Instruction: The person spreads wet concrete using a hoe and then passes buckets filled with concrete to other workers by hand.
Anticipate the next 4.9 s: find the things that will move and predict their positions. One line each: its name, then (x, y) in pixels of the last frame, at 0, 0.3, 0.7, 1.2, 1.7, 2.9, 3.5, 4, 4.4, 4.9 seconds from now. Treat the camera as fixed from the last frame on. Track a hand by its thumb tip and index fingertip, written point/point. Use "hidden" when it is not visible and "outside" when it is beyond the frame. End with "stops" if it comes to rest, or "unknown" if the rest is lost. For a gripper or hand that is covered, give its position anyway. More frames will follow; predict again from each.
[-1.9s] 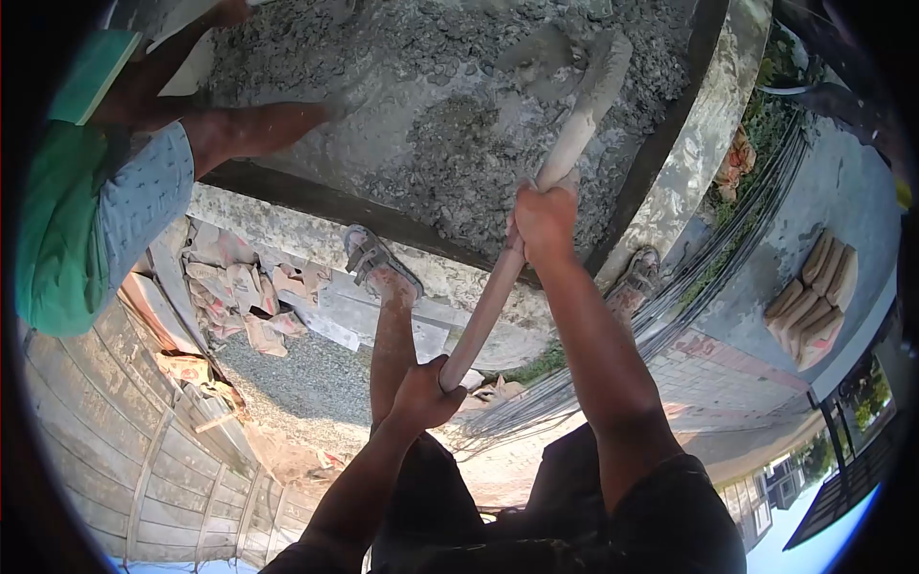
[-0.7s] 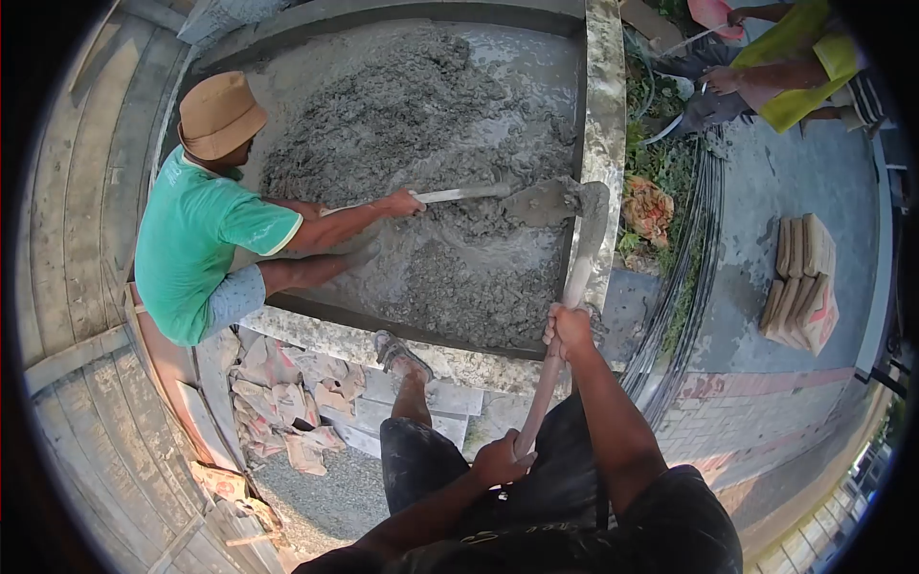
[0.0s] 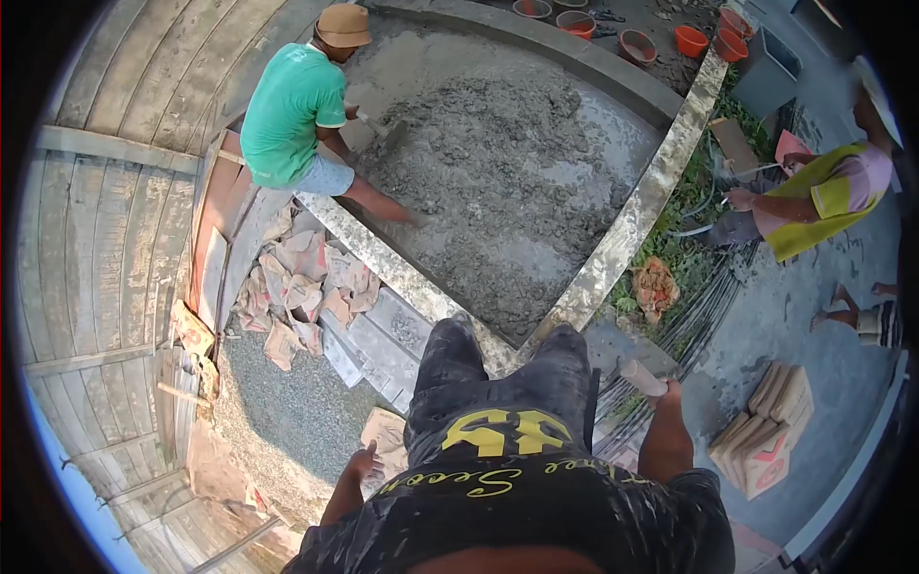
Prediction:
wooden-handled hoe: (639, 373) (678, 416) (647, 488) (606, 526) (631, 519) (657, 244) (690, 186) (675, 178) (685, 182) (670, 146)
left hand: (370, 436)/(375, 451) (360, 373)/(367, 385) (365, 351)/(369, 364) (360, 345)/(367, 356) (369, 365)/(375, 377) (498, 437)/(502, 440) (564, 415)/(568, 415) (601, 399)/(603, 401) (577, 389)/(580, 389) (582, 240)/(580, 242)
right hand: (662, 378)/(659, 375) (682, 425)/(678, 420) (641, 479)/(640, 476) (600, 520)/(600, 516) (628, 511)/(628, 508) (664, 260)/(667, 260) (699, 196)/(701, 194) (688, 190)/(693, 190) (694, 192)/(698, 194) (712, 179)/(713, 173)

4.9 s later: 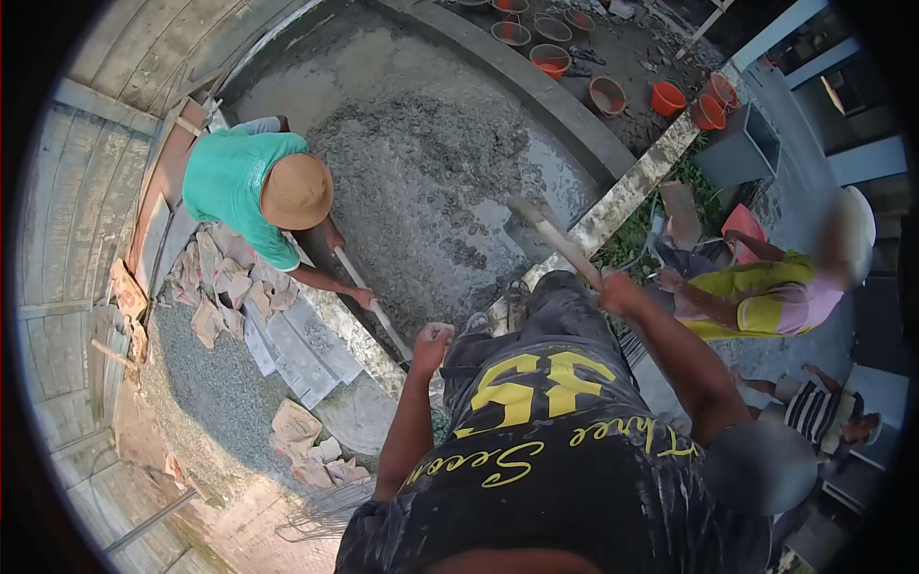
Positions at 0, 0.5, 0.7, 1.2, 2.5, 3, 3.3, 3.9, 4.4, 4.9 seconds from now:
wooden-handled hoe: (567, 251) (588, 180) (591, 147) (593, 72) (511, 30) (492, 55) (489, 77) (495, 135) (477, 79) (491, 76)
left hand: (449, 330)/(449, 329) (529, 151)/(537, 166) (538, 128)/(549, 143) (544, 83)/(556, 89) (514, 6)/(512, 6) (504, 9)/(508, 14) (509, 23)/(513, 29) (493, 88)/(494, 94) (477, 27)/(480, 33) (482, 14)/(483, 19)
right hand: (600, 296)/(607, 286) (661, 198)/(652, 187) (673, 174)/(666, 160) (661, 60)/(651, 54) outside/(522, 0) (500, 57)/(494, 56) (497, 71)/(490, 74) (493, 142)/(489, 145) (482, 73)/(473, 80) (499, 52)/(489, 62)

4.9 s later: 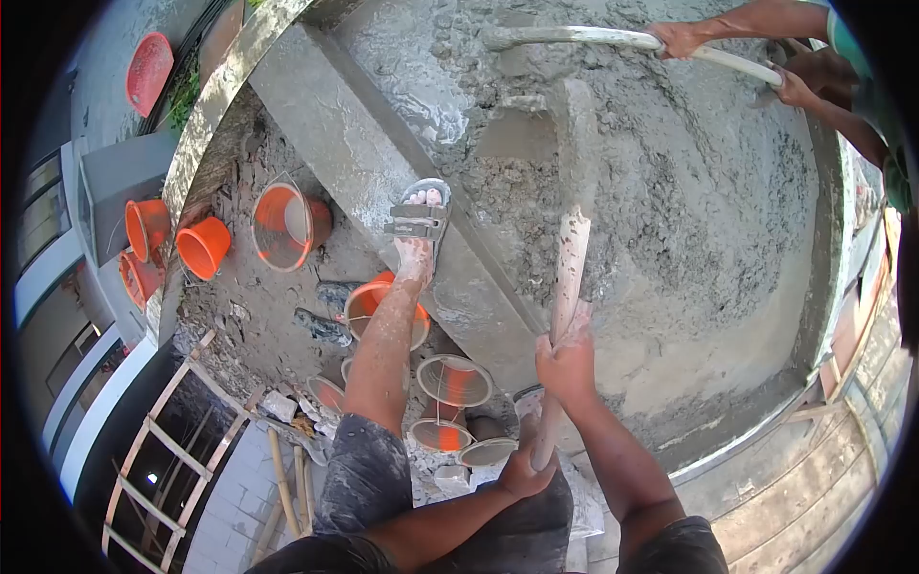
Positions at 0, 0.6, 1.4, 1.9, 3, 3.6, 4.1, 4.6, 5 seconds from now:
wooden-handled hoe: (570, 265) (396, 113) (665, 350) (634, 321) (621, 418) (576, 350) (582, 332) (663, 350) (559, 356)
left hand: (553, 465)/(548, 446) (478, 237)/(478, 238) (599, 471)/(597, 462) (545, 413)/(537, 397) (607, 422)/(608, 415) (455, 454)/(450, 433) (495, 439)/(483, 412) (595, 399)/(594, 383) (479, 482)/(468, 462)
right hand: (545, 342)/(577, 309) (395, 114)/(411, 91) (649, 355)/(658, 344) (634, 294)/(633, 293) (621, 402)/(619, 401) (569, 341)/(564, 342) (565, 307)/(562, 309) (670, 330)/(667, 330) (549, 349)/(560, 349)

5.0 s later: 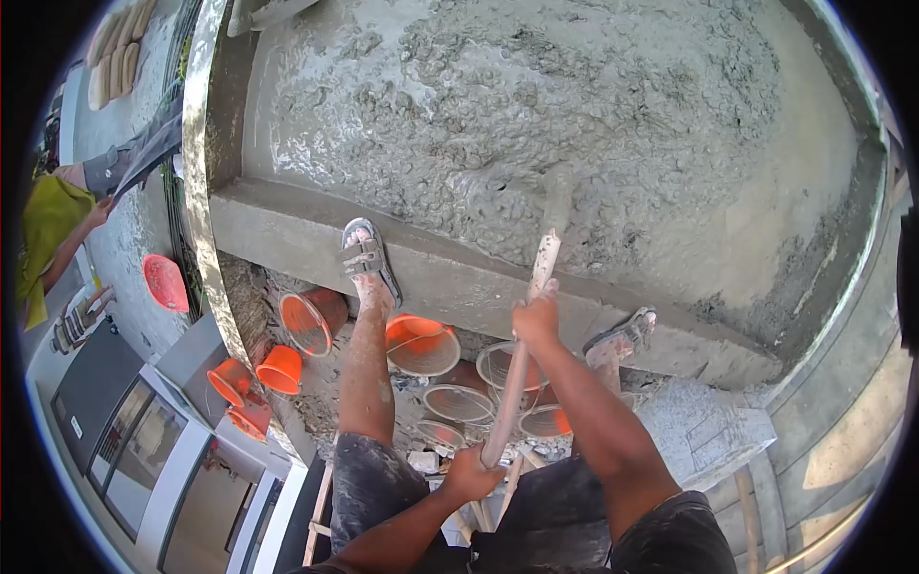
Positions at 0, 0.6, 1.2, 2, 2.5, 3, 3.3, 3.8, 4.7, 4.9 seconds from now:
wooden-handled hoe: (536, 298) (550, 32) (454, 194) (499, 42) (487, 197) (541, 234) (424, 78) (371, 95) (520, 252) (582, 298)
left hand: (501, 468)/(490, 450) (533, 149)/(530, 151) (454, 376)/(452, 375) (475, 174)/(475, 173) (493, 367)/(491, 363) (513, 455)/(511, 443) (491, 241)/(486, 240) (470, 223)/(466, 228) (559, 434)/(554, 436) (567, 481)/(563, 481)
right hand: (524, 296)/(546, 288) (544, 18)/(552, 26) (448, 186)/(470, 176) (505, 21)/(515, 22) (483, 183)/(504, 169) (504, 261)/(555, 225) (384, 49)/(415, 1) (347, 87)/(361, 40) (514, 265)/(536, 229) (563, 314)/(595, 284)

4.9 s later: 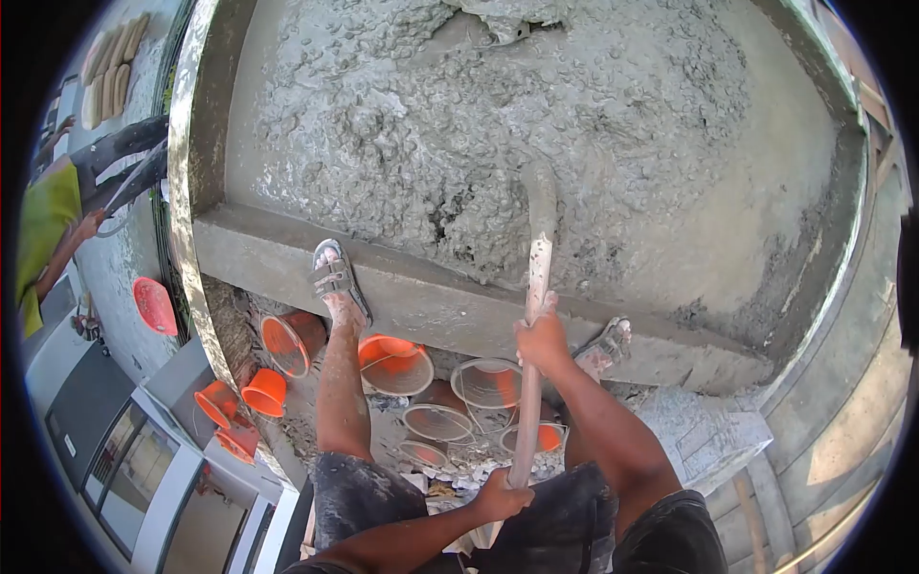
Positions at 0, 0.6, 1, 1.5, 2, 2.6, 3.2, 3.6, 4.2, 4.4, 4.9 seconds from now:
wooden-handled hoe: (536, 309) (583, 259) (386, 299) (450, 240) (599, 235) (580, 341) (686, 299) (585, 295) (604, 318) (734, 329) (730, 324)
left hand: (531, 493)/(527, 493) (494, 370)/(494, 357) (261, 409)/(265, 391) (386, 379)/(374, 371) (511, 333)/(502, 320) (471, 469)/(459, 454) (655, 353)/(652, 350) (494, 396)/(490, 392) (515, 489)/(509, 478) (670, 377)/(669, 359) (709, 318)/(705, 313)
right hand: (518, 325)/(551, 294) (589, 234)/(591, 236) (376, 291)/(425, 301) (440, 220)/(448, 221) (605, 205)/(602, 211) (562, 333)/(563, 339) (680, 286)/(678, 285) (561, 285)/(600, 289) (588, 339)/(590, 334) (728, 321)/(724, 322) (728, 310)/(723, 309)

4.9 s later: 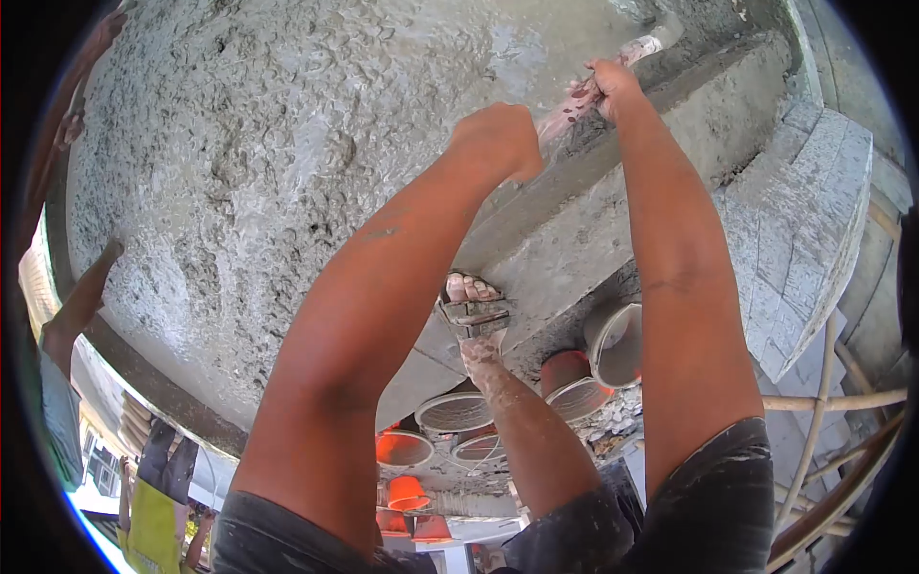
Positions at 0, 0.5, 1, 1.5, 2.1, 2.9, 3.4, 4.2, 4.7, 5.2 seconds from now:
wooden-handled hoe: (600, 83) (374, 305) (277, 469) (184, 433) (229, 460) (267, 472) (212, 479) (246, 459) (194, 434) (189, 400)
left hand: (506, 160)/(505, 150) (296, 425)/(300, 410) (281, 560)/(278, 550) (287, 521)/(287, 515) (346, 555)/(349, 553) (300, 549)/(306, 555) (276, 528)/(281, 524) (273, 497)/(278, 504) (320, 554)/(328, 541) (247, 477)/(251, 479)
right hand: (588, 61)/(582, 69) (382, 262)/(384, 259) (285, 456)/(294, 447) (183, 427)/(187, 409) (241, 484)/(221, 458) (275, 447)/(275, 432) (222, 493)/(203, 474) (248, 453)/(239, 437) (225, 465)/(197, 440) (188, 369)/(191, 349)

